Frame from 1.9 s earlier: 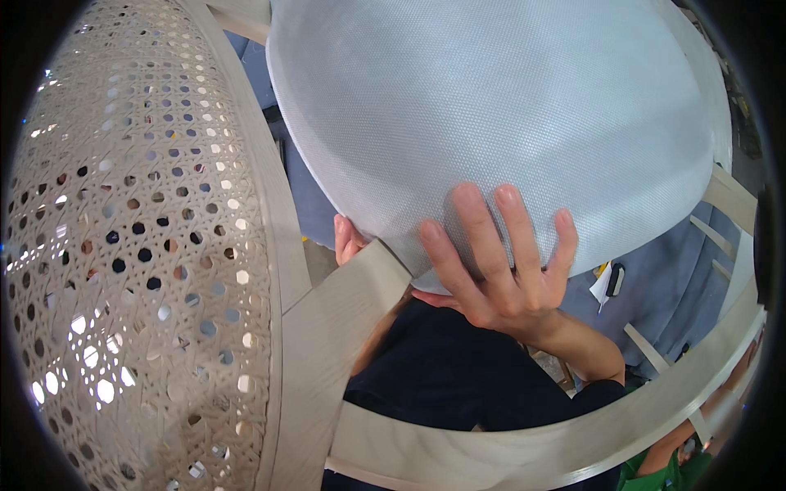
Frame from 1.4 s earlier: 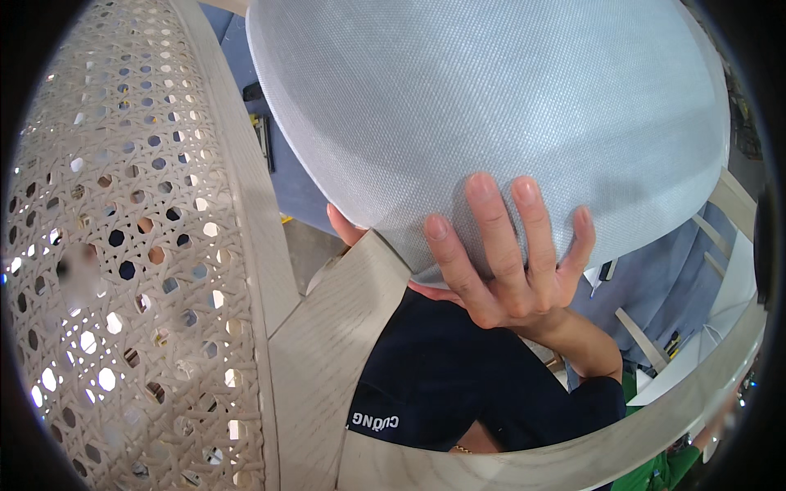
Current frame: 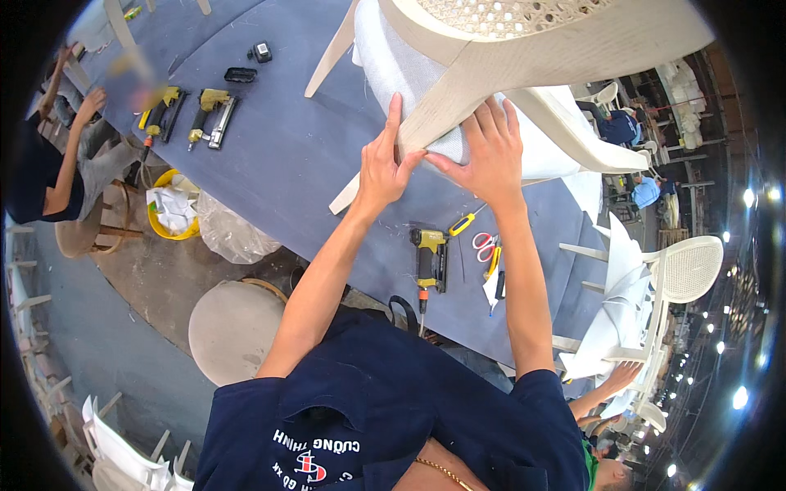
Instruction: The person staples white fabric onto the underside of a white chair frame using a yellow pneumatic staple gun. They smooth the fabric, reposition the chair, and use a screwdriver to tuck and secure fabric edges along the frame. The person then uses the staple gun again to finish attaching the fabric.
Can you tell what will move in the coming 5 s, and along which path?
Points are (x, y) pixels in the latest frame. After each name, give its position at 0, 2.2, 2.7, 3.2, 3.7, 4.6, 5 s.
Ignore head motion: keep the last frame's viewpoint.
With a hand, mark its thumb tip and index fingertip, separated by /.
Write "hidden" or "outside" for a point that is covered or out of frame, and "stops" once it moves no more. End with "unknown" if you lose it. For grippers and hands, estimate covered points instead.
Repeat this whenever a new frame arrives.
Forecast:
white cane-back armchair with fabric-covered seat: (473, 61) (473, 61) (473, 61) (473, 61) (473, 61) (490, 76) (523, 80)
yellow pneumatic staple gun: (211, 118) (221, 122) (127, 51) hidden (265, 216) (368, 231) (373, 237)
air hose with orange coupler: (422, 302) (270, 191) (187, 163) (143, 146) (317, 260) (385, 274) hidden
left hand: (426, 148)/(393, 94) (221, 115)/(215, 121) (103, 63)/(124, 49) unknown
right hand: (430, 155)/(460, 102) (253, 186)/(258, 177) (163, 169)/(166, 126) (105, 160)/(110, 114) (301, 262)/(311, 256) (382, 278)/(389, 268) (396, 183)/(400, 166)

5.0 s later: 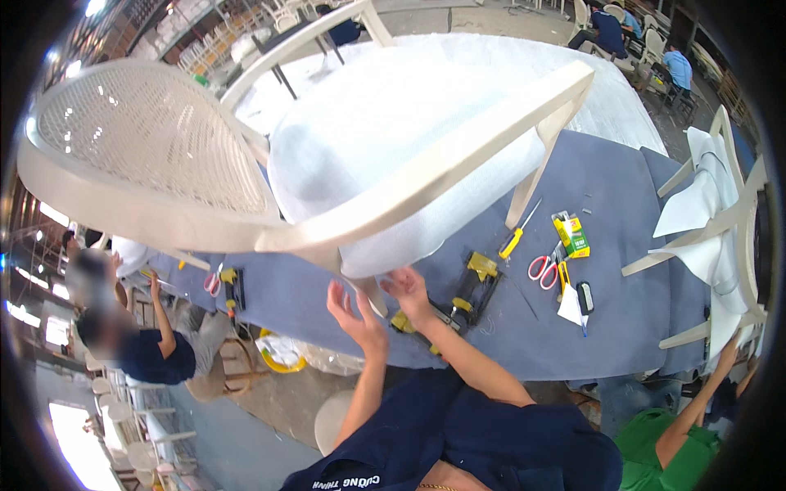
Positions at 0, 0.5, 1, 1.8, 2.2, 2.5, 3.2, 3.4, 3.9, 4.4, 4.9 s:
yellow pneumatic staple gun: (427, 325) (427, 325) (427, 325) (427, 325) (427, 325) (427, 325) (427, 322) (414, 326) (380, 365) (354, 344) (349, 337)
air hose with orange coupler: hidden hidden hidden (432, 367) (432, 367) (432, 367) (458, 357) hidden hidden hidden hidden
left hand: (361, 293)/(336, 282) (376, 304)/(375, 297) (390, 310)/(380, 301) (349, 284)/(345, 275) (347, 274)/(320, 266) (355, 270)/(308, 249) (346, 270)/(297, 224) stops
right hand: (386, 284)/(387, 267) (377, 277)/(385, 263) (396, 291)/(396, 282) (372, 292)/(360, 270) (352, 272)/(343, 239) (353, 267)/(346, 238) (413, 335)/(423, 313) (411, 341)/(420, 324) (362, 363)/(383, 347) (339, 350)/(364, 329) (339, 340)/(361, 321)

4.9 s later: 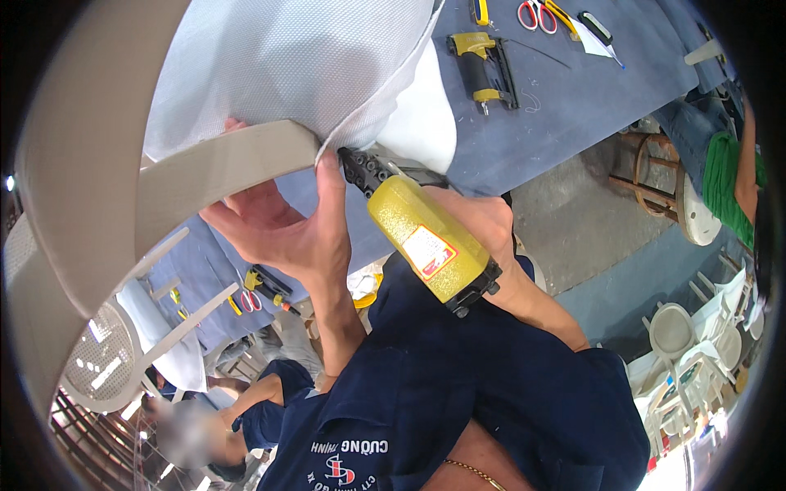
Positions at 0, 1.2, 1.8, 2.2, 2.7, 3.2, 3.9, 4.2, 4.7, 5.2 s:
yellow pneumatic staple gun: (420, 231) (423, 213) (428, 208) (430, 213) (422, 217) (424, 219) (436, 200) (433, 200) (480, 186) (593, 122)
left hand: (322, 151)/(202, 151) (318, 147)/(198, 149) (321, 149)/(202, 152) (317, 144)/(195, 148) (321, 149)/(201, 150) (322, 149)/(211, 138) (313, 145)/(211, 139) (317, 146)/(216, 144) (329, 153)/(213, 188) (392, 166)/(385, 156)
right hand: (411, 246)/(417, 194) (414, 231)/(422, 187) (414, 223)/(422, 181) (418, 232)/(425, 186) (410, 232)/(417, 185) (414, 235)/(419, 183) (425, 220)/(431, 178) (425, 212)/(428, 183) (479, 202)/(480, 169) (590, 136)/(598, 135)

